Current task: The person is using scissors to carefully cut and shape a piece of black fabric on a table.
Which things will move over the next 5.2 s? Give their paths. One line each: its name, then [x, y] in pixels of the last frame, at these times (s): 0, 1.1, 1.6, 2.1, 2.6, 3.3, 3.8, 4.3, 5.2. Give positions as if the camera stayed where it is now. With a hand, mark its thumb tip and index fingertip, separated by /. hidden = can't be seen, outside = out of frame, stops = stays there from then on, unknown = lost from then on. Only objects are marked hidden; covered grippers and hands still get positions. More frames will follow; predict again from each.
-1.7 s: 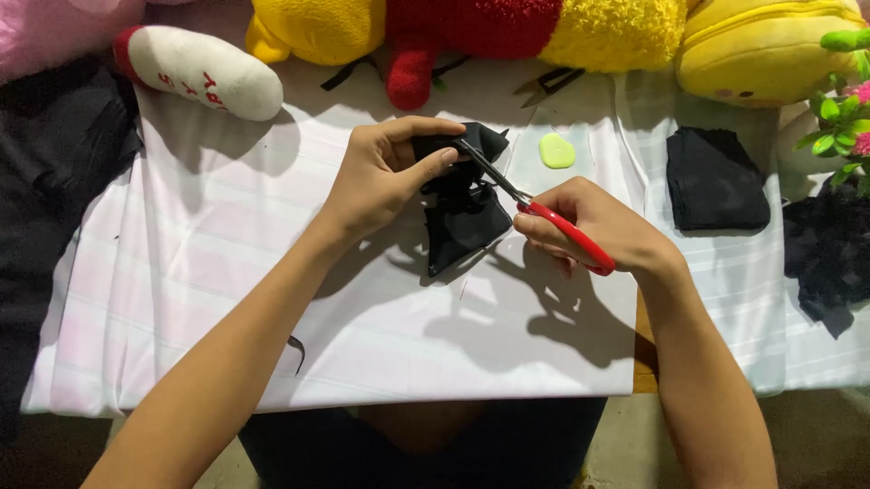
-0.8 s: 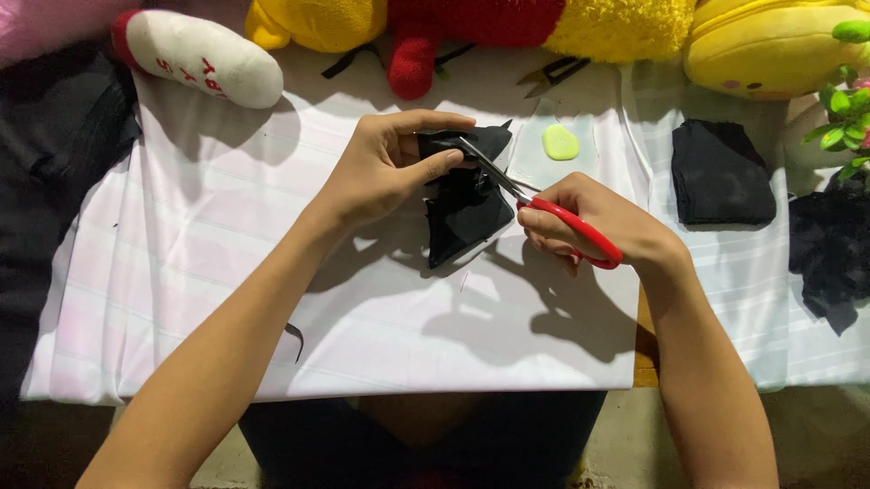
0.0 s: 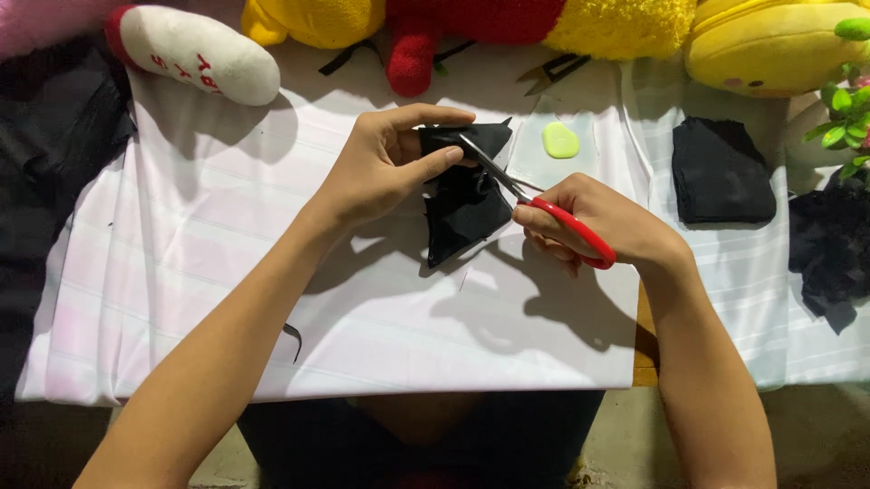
red-handled scissors: [537, 201] [516, 87] [508, 166] [526, 173] [525, 178] [517, 187] [517, 192] [515, 192] [509, 193]
black fabric piece with ragged strips: [464, 190] [418, 111] [445, 166] [446, 164] [452, 171] [455, 181] stops
left hand: [462, 153]/[475, 111] [334, 30]/[314, 47] [413, 109]/[412, 79] [420, 106]/[421, 86] [428, 126]/[433, 98] [441, 157]/[451, 116] [441, 165]/[454, 122] stops
right hand: [508, 216]/[551, 256] [485, 109]/[525, 154] [489, 181]/[522, 223] [503, 186]/[549, 219] [501, 198]/[551, 223] [498, 211]/[539, 232] [497, 217]/[536, 237] [494, 217]/[543, 236] [490, 215]/[533, 242]

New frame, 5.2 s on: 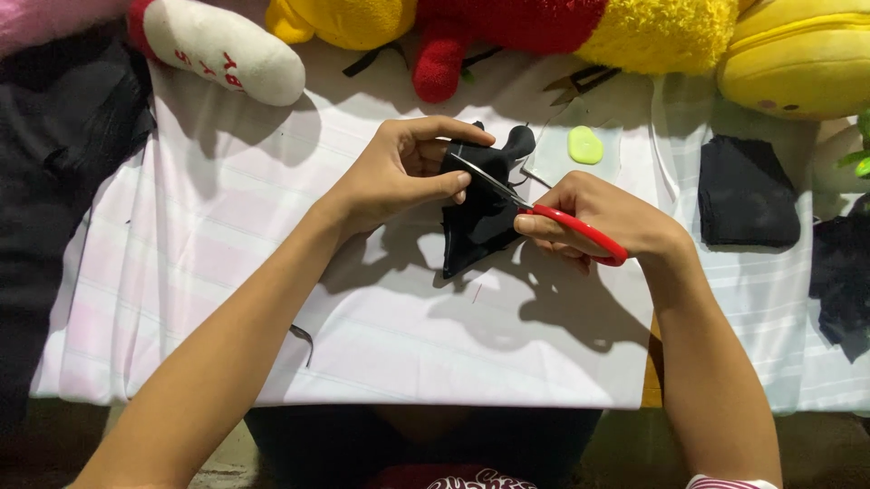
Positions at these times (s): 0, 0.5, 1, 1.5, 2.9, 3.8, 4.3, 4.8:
red-handled scissors: [536, 209] [538, 205] [534, 198] [544, 190] [540, 199] stops
black fabric piece with ragged strips: [480, 202] [481, 201] [479, 188] [486, 180] [477, 193] stops
left hand: [470, 182]/[489, 136] [467, 169]/[488, 120] [451, 130]/[461, 88] [446, 120]/[444, 82] [472, 158]/[475, 96] [482, 167]/[482, 88] stops
right hand: [514, 231]/[558, 261] [513, 225]/[557, 261] [511, 209]/[543, 253] [512, 210]/[588, 229] [516, 215]/[560, 251] [517, 226]/[546, 256] [515, 213]/[541, 258] [512, 212]/[539, 256]

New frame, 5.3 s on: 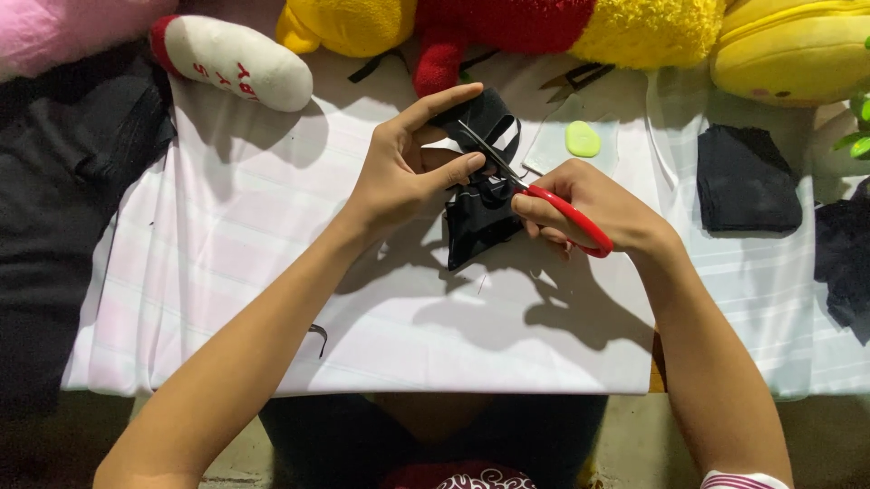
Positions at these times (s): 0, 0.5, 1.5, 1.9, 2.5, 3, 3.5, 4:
red-handled scissors: [531, 190] [529, 190] [576, 120] [602, 116] [575, 119] [569, 121] [560, 124] [562, 127]
black fabric piece with ragged strips: [483, 183] [482, 183] [493, 187] [503, 177] [491, 191] [492, 195] stops
left hand: [484, 160]/[480, 90] [485, 161]/[477, 86] [489, 162]/[504, 103] [481, 145]/[486, 91] [471, 150]/[500, 126] [468, 152]/[500, 134] [484, 172]/[498, 145] [490, 170]/[502, 147]
right hand: [508, 200]/[540, 243] [509, 203]/[559, 238] [523, 136]/[520, 148] [548, 136]/[548, 159] [522, 140]/[520, 149] [516, 139]/[519, 152] [514, 140]/[518, 154] [517, 147]/[524, 163]

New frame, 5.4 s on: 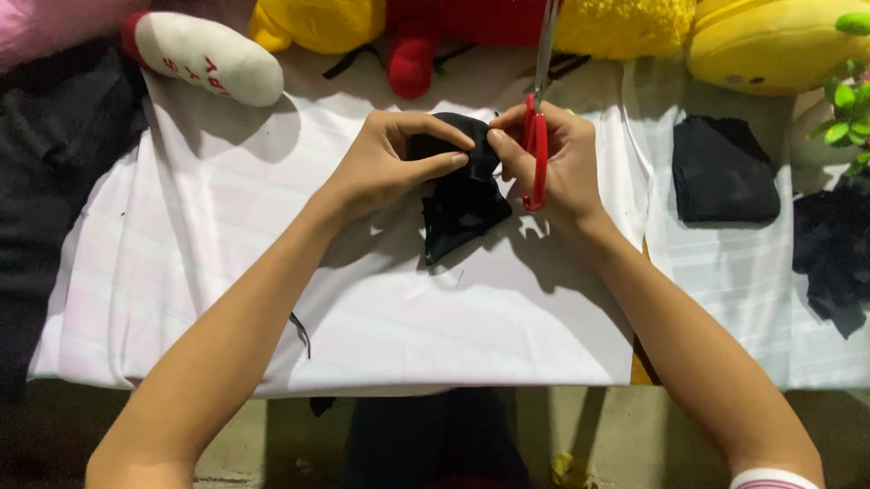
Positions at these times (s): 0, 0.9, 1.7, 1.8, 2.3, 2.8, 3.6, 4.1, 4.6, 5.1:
red-handled scissors: [538, 106] [514, 165] [512, 170] [512, 170] [512, 170] [516, 170] [517, 172] [528, 177] [532, 188] [532, 191]
left hand: [469, 162]/[475, 142] [440, 109]/[433, 79] [446, 113]/[438, 83] [446, 111]/[438, 84] [445, 112]/[438, 83] [452, 117]/[444, 88] [450, 120]/[445, 89] [455, 139]/[455, 100] [450, 159]/[456, 120] [451, 167]/[462, 129]
right hand: [489, 133]/[491, 126] [488, 180]/[534, 220] [482, 180]/[542, 218] [482, 180]/[540, 218] [483, 179]/[540, 218] [488, 176]/[538, 220] [491, 179]/[537, 223] [503, 194]/[539, 228] [510, 209]/[549, 233] [511, 213]/[551, 236]

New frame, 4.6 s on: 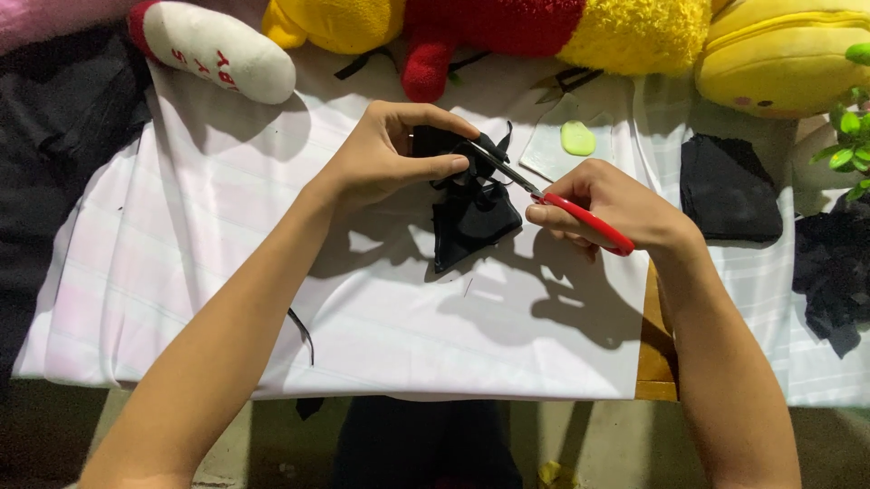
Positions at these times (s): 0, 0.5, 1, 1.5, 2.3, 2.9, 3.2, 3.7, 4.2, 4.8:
left hand: [467, 166]/[475, 127] [468, 174]/[480, 136] [463, 180]/[479, 143] [463, 184]/[480, 143] [466, 188]/[485, 149] [468, 189]/[487, 151] [467, 191]/[487, 150] [474, 175]/[488, 131] [481, 180]/[496, 135] [475, 187]/[493, 145]

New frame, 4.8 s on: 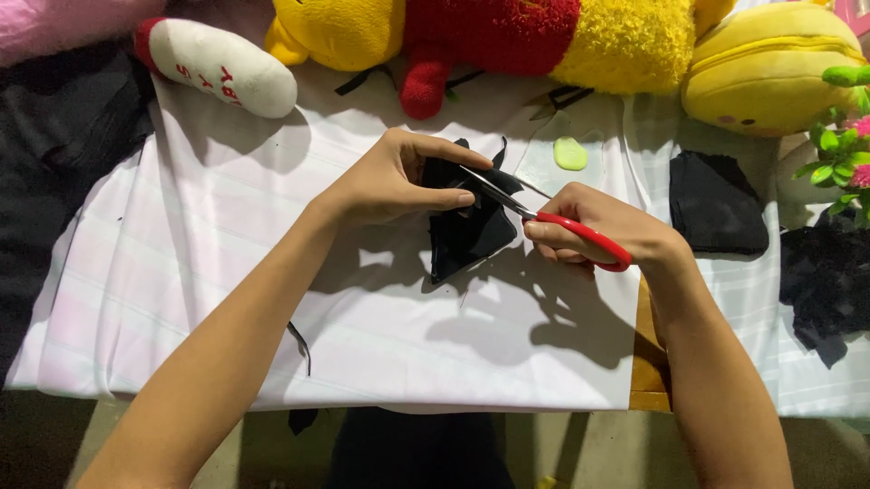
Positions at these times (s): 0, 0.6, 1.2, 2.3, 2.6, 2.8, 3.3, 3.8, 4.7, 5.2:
red-handled scissors: [541, 216] [540, 220] [539, 228] [520, 195] [520, 200] [524, 201] [528, 207] [529, 211] stops
black fabric piece with ragged strips: [469, 212] [468, 214] [467, 215] [467, 197] [468, 192] [467, 192] [469, 201] stops
left hand: [470, 200]/[487, 159] [469, 204]/[489, 162] [459, 220]/[486, 178] [446, 121]/[453, 117] [451, 134]/[453, 104] [453, 137]/[459, 110] [464, 169]/[470, 128] [459, 177]/[472, 136] [459, 180]/[473, 137] [462, 185]/[478, 142]
right hand: [518, 236]/[554, 269] [516, 238]/[558, 271] [517, 251]/[564, 279] [501, 194]/[521, 257] [508, 201]/[525, 263] [509, 202]/[524, 265] [503, 215]/[532, 265] [501, 229]/[536, 267] stops

